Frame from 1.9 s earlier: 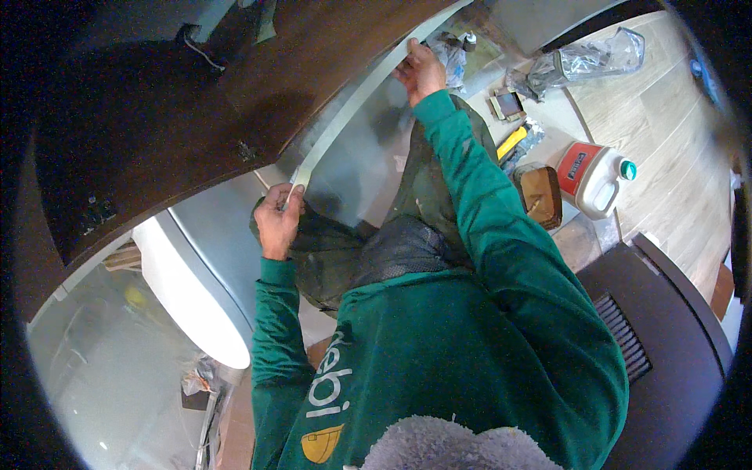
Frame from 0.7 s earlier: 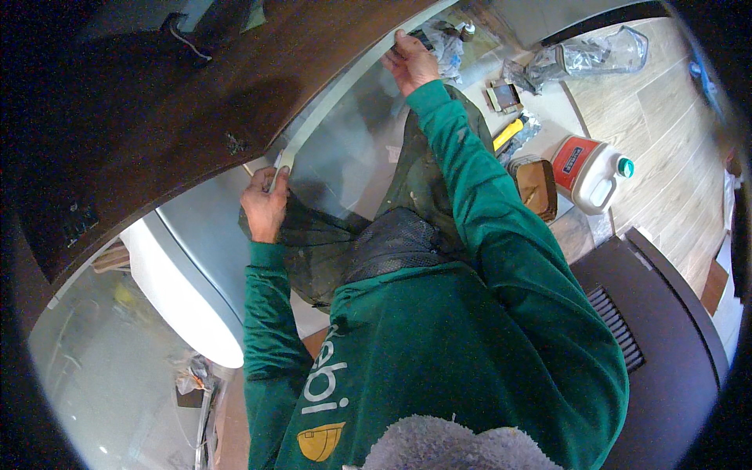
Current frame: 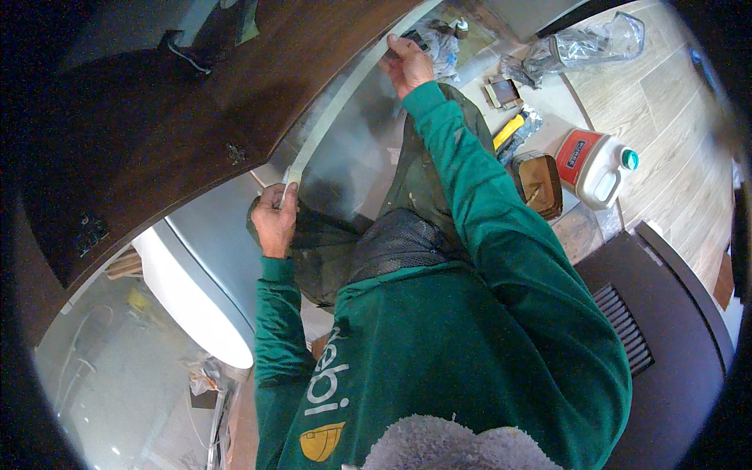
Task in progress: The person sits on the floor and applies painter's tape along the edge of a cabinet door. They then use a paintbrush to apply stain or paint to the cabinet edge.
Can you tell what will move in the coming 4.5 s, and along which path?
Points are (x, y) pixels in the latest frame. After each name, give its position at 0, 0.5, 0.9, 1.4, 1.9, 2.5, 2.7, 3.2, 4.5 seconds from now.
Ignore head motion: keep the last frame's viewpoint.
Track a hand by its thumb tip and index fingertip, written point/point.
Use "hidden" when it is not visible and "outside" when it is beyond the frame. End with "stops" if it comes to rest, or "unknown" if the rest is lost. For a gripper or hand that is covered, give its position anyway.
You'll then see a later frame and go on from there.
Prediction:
roll of masking tape: (286, 196) (279, 194) (277, 193) (278, 192) (284, 193) (291, 183) (283, 182) (293, 181) (285, 182)
long strip of masking tape: (355, 81) (348, 81) (346, 80) (346, 75) (347, 74) (350, 66) (348, 68) (356, 61) (343, 87)
left hand: (292, 185)/(288, 188) (287, 183)/(283, 186) (282, 179)/(278, 183) (284, 178)/(277, 185) (283, 180)/(282, 185) (279, 172)/(278, 177) (271, 173)/(270, 178) (282, 172)/(281, 177) (296, 182)/(285, 176)
right hand: (392, 35)/(393, 40) (387, 35)/(389, 41) (387, 35)/(389, 41) (385, 35)/(383, 40) (395, 19)/(386, 22) (398, 30)/(385, 40) (427, 9)/(450, 10) outside (356, 68)/(356, 72)

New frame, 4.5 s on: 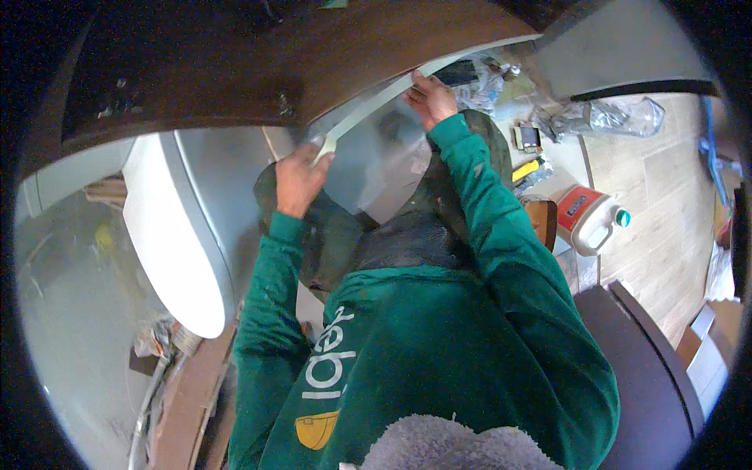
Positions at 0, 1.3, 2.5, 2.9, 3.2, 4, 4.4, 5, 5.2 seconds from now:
roll of masking tape: (316, 152) (316, 145) (338, 186) (342, 112) (342, 54) (348, 60) stops
long strip of masking tape: (403, 83) (404, 84) (412, 81) (419, 73) (422, 72) (421, 74) (416, 74) (445, 81) (441, 80)
left hand: (328, 155)/(317, 146) (319, 138)/(321, 133) (318, 161)/(325, 162) (344, 127)/(348, 98) (355, 71)/(362, 49) (348, 123)/(345, 120) (340, 126)/(337, 124) (396, 169)/(390, 168) (383, 164)/(377, 163)
right hand: (418, 73)/(415, 76) (328, 135)/(331, 137) (323, 140)/(334, 151) (333, 129)/(324, 129) (339, 136)/(330, 141) (342, 132)/(333, 147) (323, 151)/(319, 173) (453, 64)/(444, 61) (449, 65)/(443, 65)

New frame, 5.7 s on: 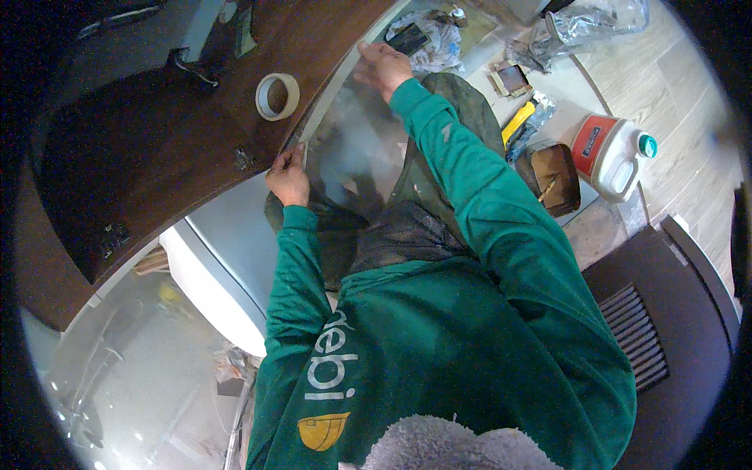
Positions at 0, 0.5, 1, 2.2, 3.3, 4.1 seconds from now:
long strip of masking tape: (350, 62) (350, 62) (348, 62) (357, 65) (362, 52) (362, 53)
left hand: (300, 147)/(295, 150) (299, 147)/(294, 151) (299, 141)/(293, 147) (327, 163)/(325, 168) (302, 149)/(300, 153) (307, 153)/(304, 160)
right hand: (362, 44)/(362, 48) (361, 45)/(362, 50) (359, 45)/(359, 49) (358, 53)/(357, 57) (389, 13)/(388, 20) (388, 14)/(388, 22)

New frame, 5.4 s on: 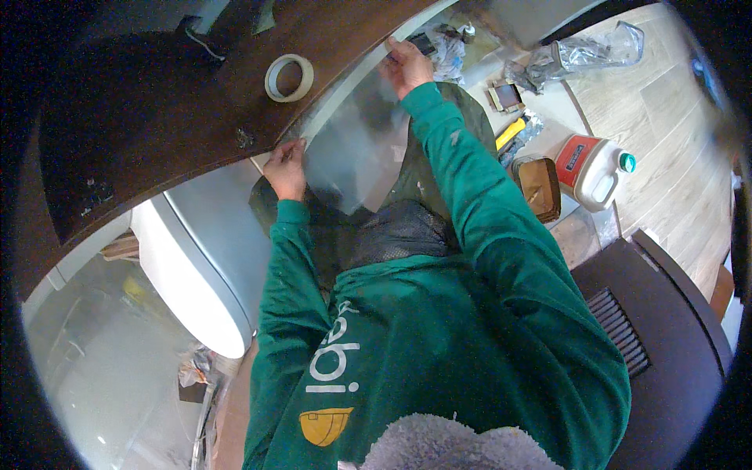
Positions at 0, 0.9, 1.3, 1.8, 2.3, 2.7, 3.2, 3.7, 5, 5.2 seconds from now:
long strip of masking tape: (370, 61) (367, 61) (366, 62) (363, 64) (358, 67) (363, 70) (356, 68) (353, 70) stops
right hand: (391, 40)/(392, 42) (386, 41)/(389, 47) (386, 44)/(385, 46) (406, 29)/(395, 32) (356, 74)/(358, 76) (361, 68)/(366, 73) (354, 65)/(361, 73) (354, 67)/(359, 74) (358, 63)/(353, 67) (357, 62)/(353, 67)

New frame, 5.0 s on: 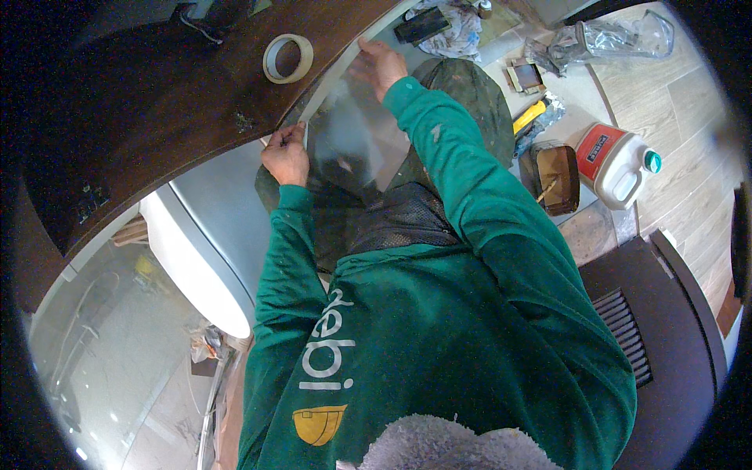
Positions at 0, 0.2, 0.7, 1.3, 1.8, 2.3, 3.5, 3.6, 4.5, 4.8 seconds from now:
long strip of masking tape: (354, 49) (354, 49) (356, 46) (356, 46) (358, 46) (365, 38) (364, 41) stops
right hand: (362, 39)/(359, 44) (362, 38)/(359, 43) (393, 14)/(385, 21) (385, 15)/(377, 23) (382, 35)/(370, 40) (354, 58)/(355, 60) (342, 63)/(348, 61) stops

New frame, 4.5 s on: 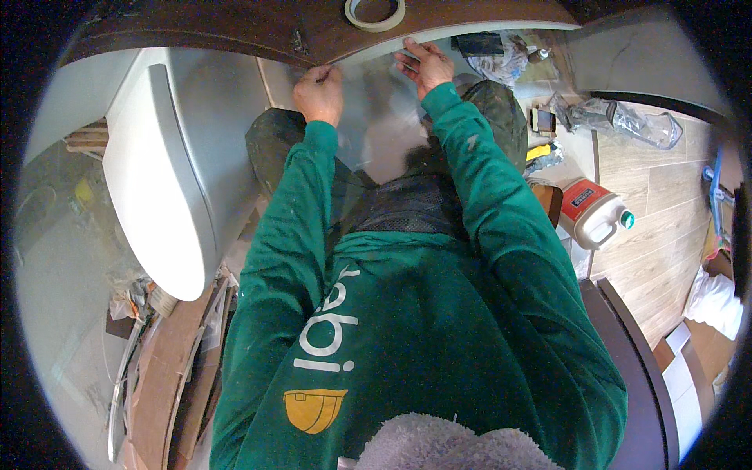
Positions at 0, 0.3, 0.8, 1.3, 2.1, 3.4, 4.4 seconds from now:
left hand: (336, 67)/(328, 68) (338, 66)/(330, 67) (336, 66)/(328, 66) (335, 65)/(329, 65) (333, 69)/(322, 76) (322, 77)/(317, 76) (318, 76)/(312, 80)
right hand: (406, 40)/(412, 47) (405, 39)/(413, 45) (406, 38)/(411, 44) (400, 41)/(404, 46) (354, 58)/(359, 59) (331, 71)/(334, 78) (331, 69)/(337, 73)

